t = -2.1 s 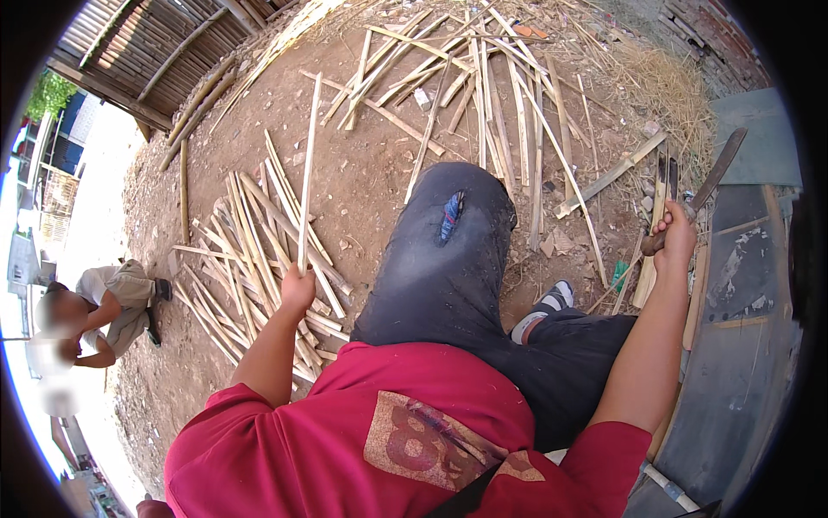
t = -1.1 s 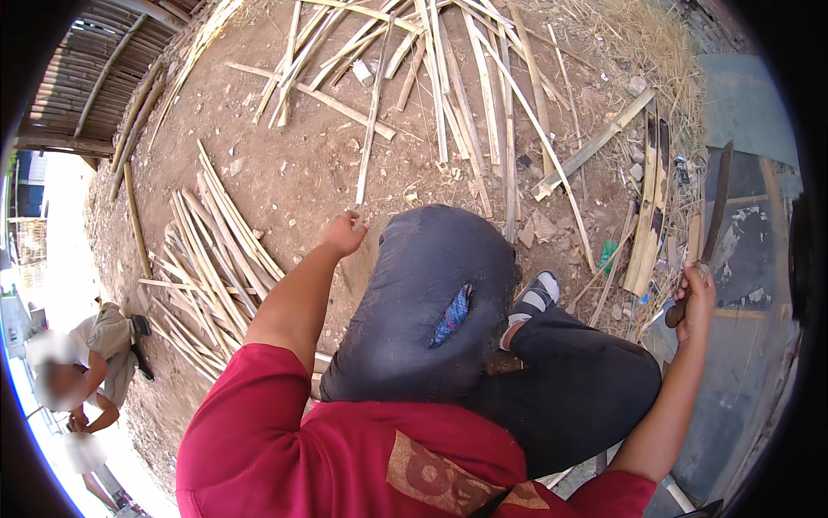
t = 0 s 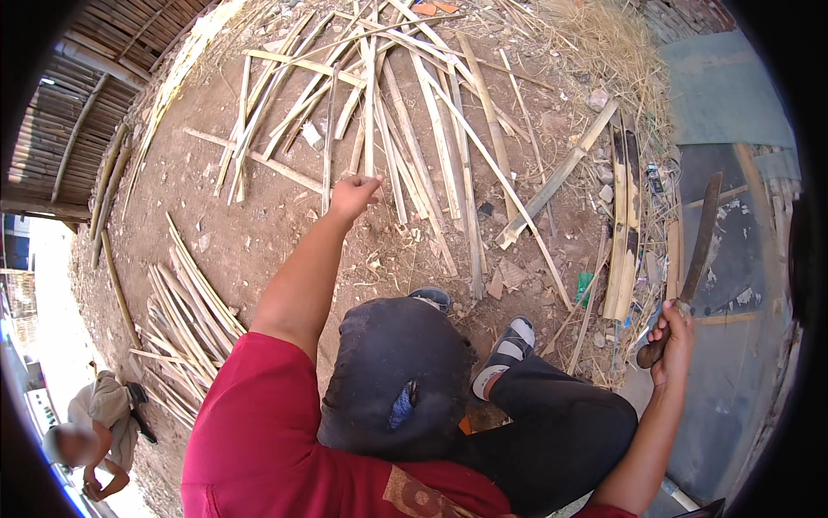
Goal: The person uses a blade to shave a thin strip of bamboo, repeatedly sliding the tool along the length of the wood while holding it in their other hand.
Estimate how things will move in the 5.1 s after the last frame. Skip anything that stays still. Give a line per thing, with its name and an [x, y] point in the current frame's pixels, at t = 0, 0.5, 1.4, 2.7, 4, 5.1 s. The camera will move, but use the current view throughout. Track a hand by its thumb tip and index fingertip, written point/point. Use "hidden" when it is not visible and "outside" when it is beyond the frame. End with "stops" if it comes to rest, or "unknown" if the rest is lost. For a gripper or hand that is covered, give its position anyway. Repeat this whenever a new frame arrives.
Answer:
machete with wooden handle: [695, 265] [682, 247] [679, 241] [353, 337] [470, 238] [549, 232]
long pale bamboo strip: [370, 110] [347, 160] [347, 151] [380, 223] [488, 271] [496, 261]
left hand: [379, 180]/[373, 189] [319, 289]/[295, 286] [338, 280]/[327, 273] [266, 413]/[259, 421] [285, 425]/[284, 424] [295, 425]/[281, 433]
right hand: [669, 301]/[670, 306] [657, 288]/[657, 292] [653, 281]/[654, 287] [488, 355]/[491, 327] [555, 302]/[557, 271] [573, 303]/[573, 270]

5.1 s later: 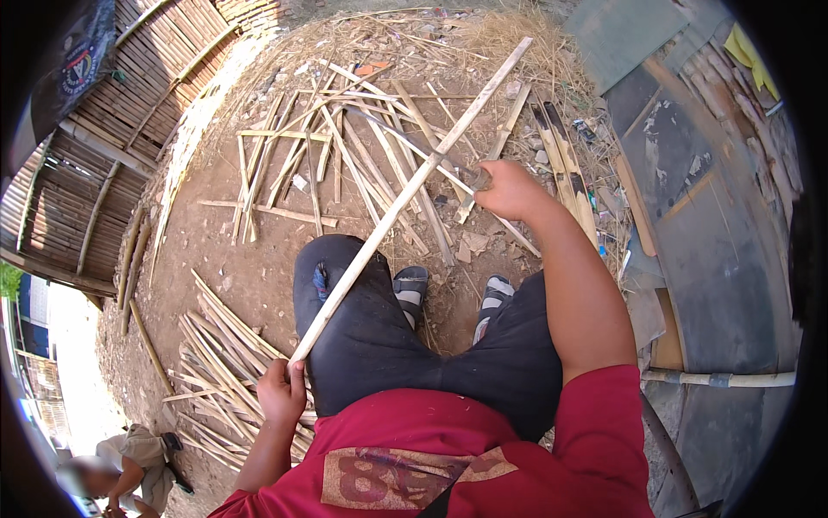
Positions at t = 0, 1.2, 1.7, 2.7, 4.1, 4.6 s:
machete with wooden handle: [437, 158] [458, 110] [512, 86] [390, 203] [373, 196] [357, 234]
long pale bamboo strip: [411, 188] [418, 184] [435, 186] [424, 212] [391, 191] [400, 201]
left hand: [300, 361]/[290, 376] [300, 360]/[288, 367] [307, 372]/[299, 382] [310, 379]/[299, 393] [308, 363]/[306, 382] [304, 368]/[301, 385]
right hand: [479, 198]/[474, 180] [489, 178]/[494, 176] [476, 156]/[478, 157] [470, 225]/[469, 204] [446, 226]/[439, 206] [446, 224]/[445, 209]

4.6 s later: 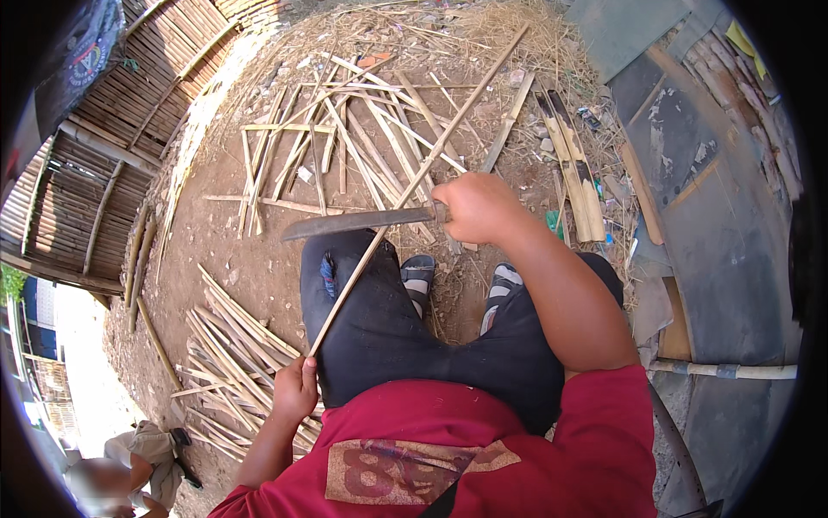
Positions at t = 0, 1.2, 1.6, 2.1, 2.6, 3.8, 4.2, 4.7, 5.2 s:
machete with wooden handle: [369, 220] [393, 172] [400, 151] [466, 96] [486, 84] [452, 113] [422, 130] [403, 182] [467, 130]
long pale bamboo strip: [411, 188] [415, 184] [415, 180] [418, 184] [420, 185] [423, 201] [408, 188] [419, 204] [420, 204]
left hand: [314, 355]/[310, 373] [302, 374]/[301, 391] [297, 371]/[298, 394] [294, 364]/[293, 389] [293, 364]/[292, 389] [296, 373]/[289, 387] [297, 373]/[292, 386] [288, 369]/[282, 380] [283, 366]/[274, 377]
right hand: [458, 211]/[457, 196] [488, 180]/[481, 156] [490, 171]/[489, 145] [511, 151]/[516, 128] [521, 142]/[526, 125] [509, 179]/[506, 156] [490, 184]/[492, 172] [498, 186]/[490, 167] [510, 182]/[511, 169]

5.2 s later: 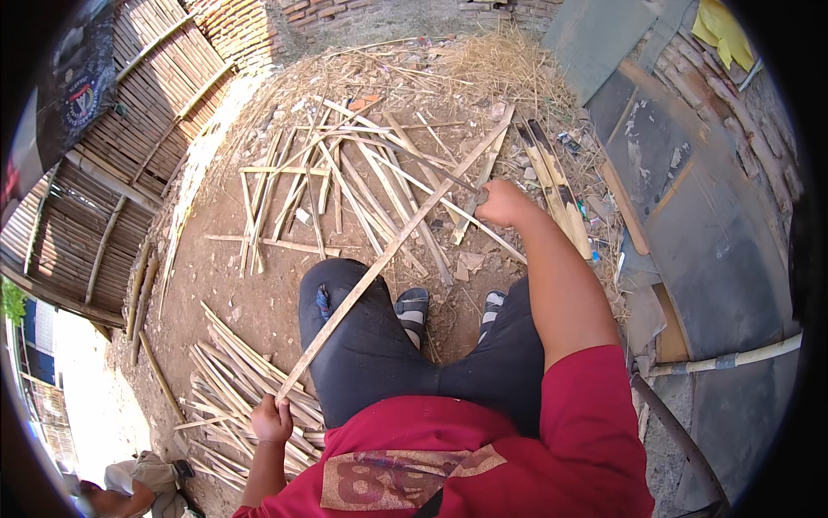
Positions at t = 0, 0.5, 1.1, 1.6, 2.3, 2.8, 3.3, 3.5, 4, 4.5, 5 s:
machete with wooden handle: [433, 168] [395, 174] [424, 156] [419, 150] [417, 160] [378, 210] [376, 228] [406, 160] [362, 225] [360, 270] [388, 205]
long pale bamboo strip: [399, 241] [379, 233] [381, 233] [374, 236] [380, 248] [374, 240] [377, 230] [380, 233] [379, 234] [399, 224] [396, 222]
left hand: [283, 400]/[275, 411] [280, 404]/[276, 418] [272, 402]/[272, 413] [269, 408]/[268, 420] [265, 407]/[260, 420] [271, 403]/[271, 416] [275, 404]/[277, 421] [274, 402]/[275, 421] [279, 398]/[281, 418] [291, 388]/[294, 414] [303, 382]/[305, 410]
right hand: [476, 211]/[477, 199] [463, 218]/[457, 197] [481, 208]/[474, 194] [484, 202]/[482, 188] [483, 207]/[480, 192] [463, 223]/[459, 208] [452, 230]/[456, 205] [464, 206]/[470, 190] [447, 232]/[439, 205] [440, 253]/[428, 235] [453, 233]/[445, 211]

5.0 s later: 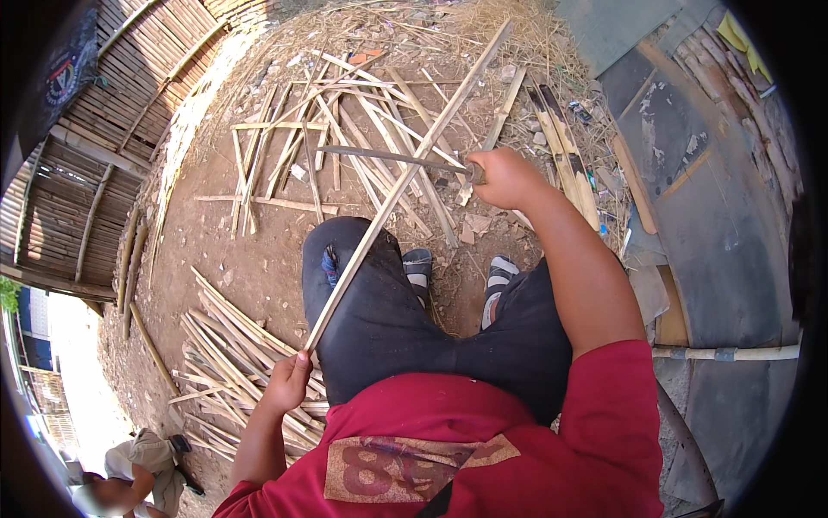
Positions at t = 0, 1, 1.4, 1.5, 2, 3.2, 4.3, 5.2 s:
machete with wooden handle: [401, 158] [363, 215] [367, 204] [420, 125] [394, 132] [477, 89] [467, 82] [375, 206]
long pale bamboo strip: [406, 177] [400, 170] [401, 166] [392, 168] [384, 160] [407, 192] [407, 199] [408, 171]
left hand: [303, 352]/[305, 382] [298, 354]/[304, 380] [299, 359]/[303, 384] [299, 355]/[302, 381] [295, 356]/[299, 384] [288, 383]/[285, 395] [281, 377]/[276, 389] [302, 347]/[301, 369]
right hand: [472, 193]/[463, 168] [455, 203]/[447, 182] [457, 196]/[452, 173] [474, 173]/[476, 154] [471, 172]/[467, 149] [541, 148]/[534, 124] [511, 144]/[515, 122] [458, 206]/[455, 188]

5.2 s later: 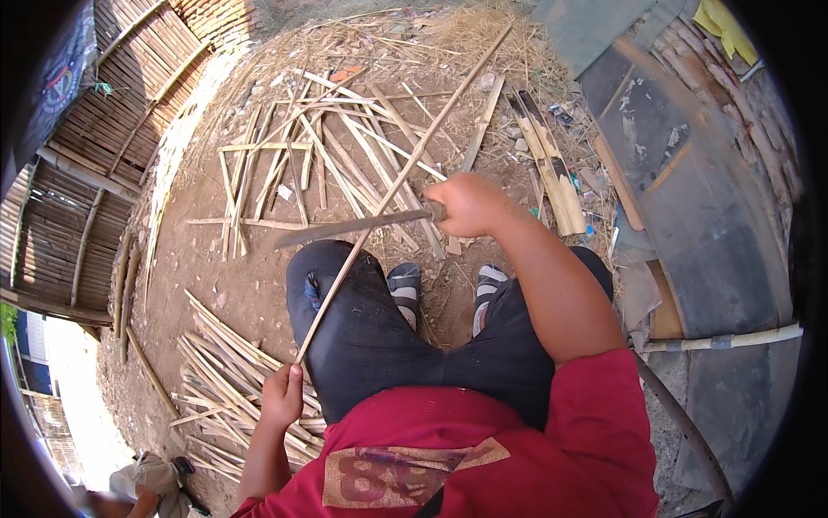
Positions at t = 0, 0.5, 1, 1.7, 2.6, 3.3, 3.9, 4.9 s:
machete with wooden handle: [362, 224] [366, 202] [361, 223] [334, 234] [340, 234] [379, 151] [358, 200] [370, 199]
long pale bamboo strip: [395, 188] [394, 188] [386, 176] [380, 184] [385, 175] [377, 188] [382, 194] [393, 192]
left hand: [298, 364]/[298, 385] [298, 361]/[300, 379] [291, 350]/[295, 383] [289, 354]/[296, 389] [300, 348]/[291, 361] [314, 354]/[303, 367] [318, 355]/[306, 369] [320, 376]/[306, 384]
right hand: [443, 220]/[440, 203] [444, 215]/[440, 200] [434, 226]/[427, 212] [425, 228]/[418, 207] [424, 220]/[415, 202] [442, 200]/[438, 179] [426, 218]/[421, 205] [446, 205]/[448, 180]

